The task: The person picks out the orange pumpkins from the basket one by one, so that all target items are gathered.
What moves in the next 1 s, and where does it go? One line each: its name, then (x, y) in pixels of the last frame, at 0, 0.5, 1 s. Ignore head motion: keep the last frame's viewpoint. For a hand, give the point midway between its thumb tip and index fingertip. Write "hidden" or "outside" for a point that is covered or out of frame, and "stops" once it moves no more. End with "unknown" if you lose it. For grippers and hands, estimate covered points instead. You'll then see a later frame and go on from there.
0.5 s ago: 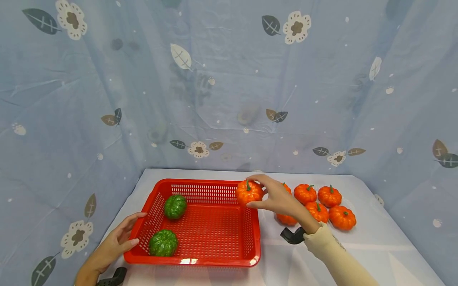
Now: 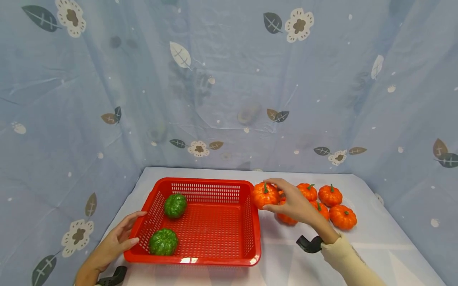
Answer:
small orange pumpkin: (265, 195) (279, 206) (291, 220)
right hand: (262, 195) (276, 205) (289, 217)

